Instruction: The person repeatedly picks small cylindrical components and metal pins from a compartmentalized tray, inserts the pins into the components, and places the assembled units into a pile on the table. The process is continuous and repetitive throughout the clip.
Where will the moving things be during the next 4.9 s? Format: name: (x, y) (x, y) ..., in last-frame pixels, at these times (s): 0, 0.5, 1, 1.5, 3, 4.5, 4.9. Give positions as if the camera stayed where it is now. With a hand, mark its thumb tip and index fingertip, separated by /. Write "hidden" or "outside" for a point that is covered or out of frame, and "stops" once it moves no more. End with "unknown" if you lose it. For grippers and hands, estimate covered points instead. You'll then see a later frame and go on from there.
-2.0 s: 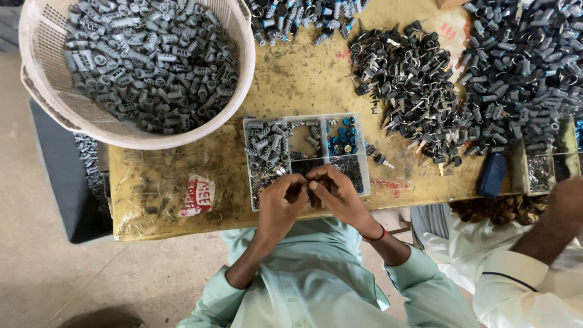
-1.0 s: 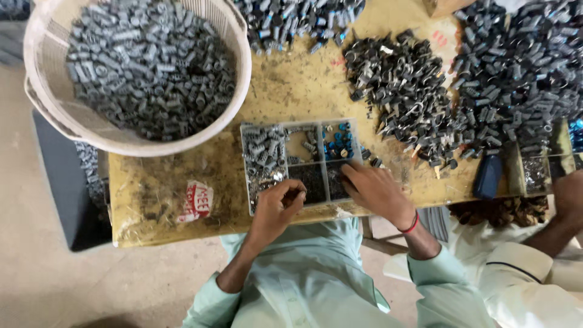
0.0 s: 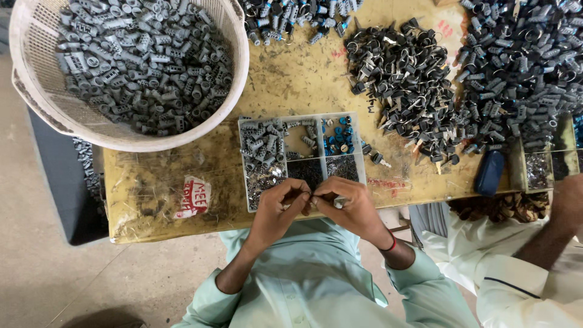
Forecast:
grey lock cylinder: hidden hidden hidden (308, 143) (309, 183) (308, 192) (308, 191)
right hand: (315, 202)/(317, 196) (319, 200)/(313, 191) (321, 203)/(305, 194) (317, 155)/(315, 146) (332, 198)/(316, 182) (352, 145)/(347, 132) (353, 148)/(352, 131)

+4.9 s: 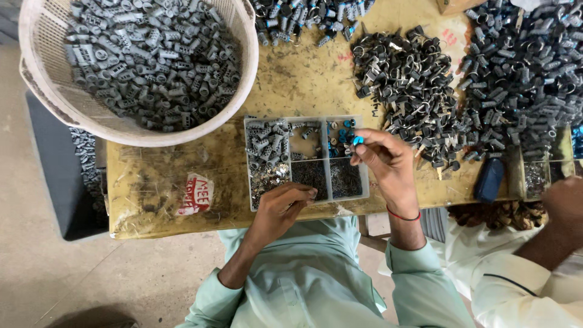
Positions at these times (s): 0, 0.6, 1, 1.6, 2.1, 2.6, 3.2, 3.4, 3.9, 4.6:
grey lock cylinder: (312, 192) (309, 196) (313, 195) (311, 192) (307, 191) (303, 190) (315, 195) (308, 197) (306, 203) hidden
blue lock cap: (358, 140) (367, 138) (329, 191) (315, 191) (312, 190) (309, 189) (321, 195) (313, 198) (311, 204) hidden
black keys on ring with attached cylinder: (380, 160) (380, 160) (380, 160) (380, 160) (380, 160) (377, 168) (358, 176) (329, 185) (314, 197) hidden
left hand: (307, 201)/(308, 198) (306, 202)/(307, 199) (298, 216)/(314, 198) (299, 213)/(310, 201) (308, 201)/(312, 190) (303, 195)/(307, 184) (315, 200)/(318, 188) (305, 203)/(307, 191) (306, 212)/(304, 201) (276, 193)/(272, 193)
right hand: (358, 151)/(357, 134) (366, 149)/(370, 132) (334, 193)/(326, 187) (322, 187)/(320, 190) (316, 197)/(315, 184) (383, 179)/(387, 167) (350, 185)/(368, 178) (320, 197)/(339, 191) (309, 225)/(316, 193) (310, 192)/(307, 183)

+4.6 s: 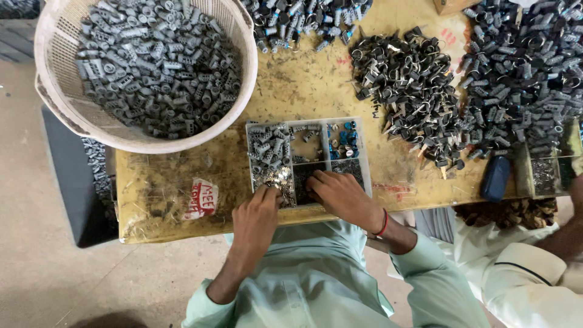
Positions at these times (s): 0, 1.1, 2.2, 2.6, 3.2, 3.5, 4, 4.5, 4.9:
left hand: (280, 197)/(276, 197) (277, 199)/(276, 192) (274, 203)/(270, 189) (301, 200)/(303, 192) (301, 202)/(305, 195) (300, 202)/(302, 195) (301, 201)/(303, 193) (302, 200)/(305, 192) (299, 199)/(302, 197)
right hand: (313, 195)/(310, 186) (315, 188)/(315, 181) (311, 193)/(314, 188) (313, 195)/(311, 196) (311, 198)/(309, 201) (311, 199)/(310, 201) (311, 198)/(310, 199) (310, 199)/(309, 198) (308, 201)/(311, 191)

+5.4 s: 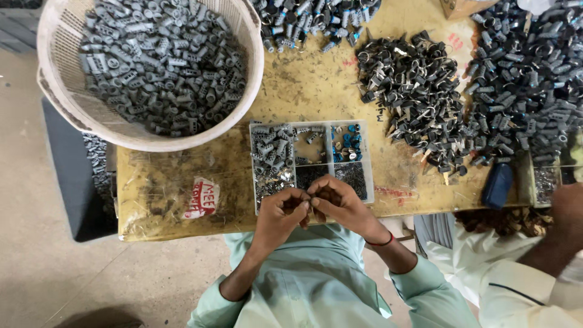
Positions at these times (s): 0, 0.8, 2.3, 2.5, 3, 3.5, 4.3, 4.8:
grey lock cylinder: hidden hidden hidden hidden hidden hidden (312, 143) (316, 189)
right hand: (316, 201)/(312, 194) (350, 184)/(354, 179) (324, 200)/(322, 207) (323, 201)/(322, 205) (321, 210)/(326, 203) (329, 169)/(328, 161) (314, 155)/(318, 145) (317, 192)/(312, 179)

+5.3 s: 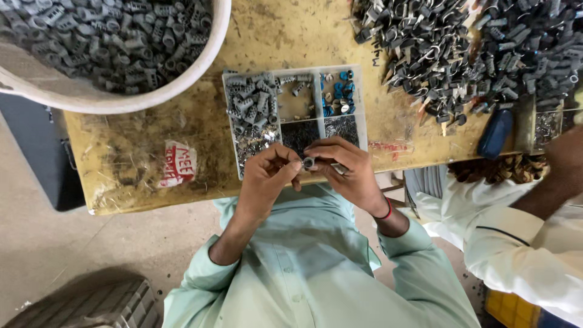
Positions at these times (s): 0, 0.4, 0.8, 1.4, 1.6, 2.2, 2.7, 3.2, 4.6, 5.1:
grey lock cylinder: (309, 163) (307, 160) (301, 158) (300, 162) (303, 158) (300, 153) (302, 149) (300, 154) (299, 166) (281, 157)
blue lock cap: hidden hidden hidden hidden hidden hidden hidden hidden (303, 167) (287, 156)
left hand: (296, 162)/(298, 164) (298, 166)/(297, 167) (291, 165)/(289, 167) (294, 164)/(290, 166) (294, 162)/(293, 164) (295, 158)/(293, 156) (300, 158)/(296, 143) (300, 161)/(298, 152) (286, 179)/(300, 163) (287, 159)/(287, 148)
right hand: (314, 165)/(310, 152) (312, 163)/(306, 144) (318, 156)/(298, 146) (324, 170)/(299, 157) (323, 166)/(301, 150) (321, 163)/(302, 149) (339, 96)/(338, 77) (349, 82)/(346, 75) (310, 167)/(307, 158) (378, 102)/(367, 89)

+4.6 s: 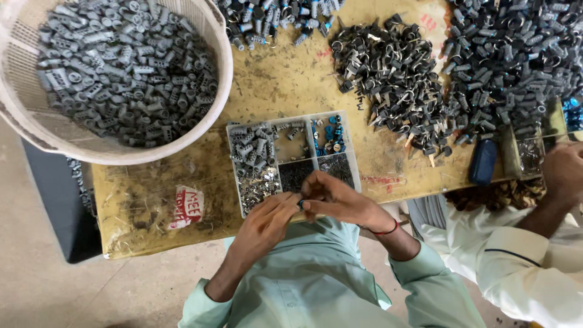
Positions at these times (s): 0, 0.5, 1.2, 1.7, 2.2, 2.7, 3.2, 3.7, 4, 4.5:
grey lock cylinder: (297, 203) (279, 196) (295, 195) (293, 194) (297, 193) (297, 197) (329, 173) (360, 151) stops
blue lock cap: (302, 204) (285, 195) (300, 195) (299, 193) (304, 192) (303, 196) (334, 175) (365, 154) stops
black keys on ring: hidden hidden (357, 106) (372, 114) (342, 165) (323, 195) (323, 202) (370, 162) stops
left hand: (286, 217)/(297, 200) (285, 197)/(284, 187) (299, 201)/(299, 187) (297, 201)/(297, 187) (298, 198)/(301, 185) (298, 203)/(300, 187) (307, 212)/(307, 198) (261, 202)/(258, 189) (256, 203)/(258, 190) (261, 197)/(259, 190)
right hand: (308, 204)/(305, 195) (364, 142)/(352, 131) (353, 110)/(359, 96) (377, 110)/(375, 97) (351, 165)/(339, 150) (323, 196)/(323, 178) (329, 218)/(307, 191) (383, 160)/(370, 137) (305, 187)/(295, 173) (305, 189)/(306, 184)

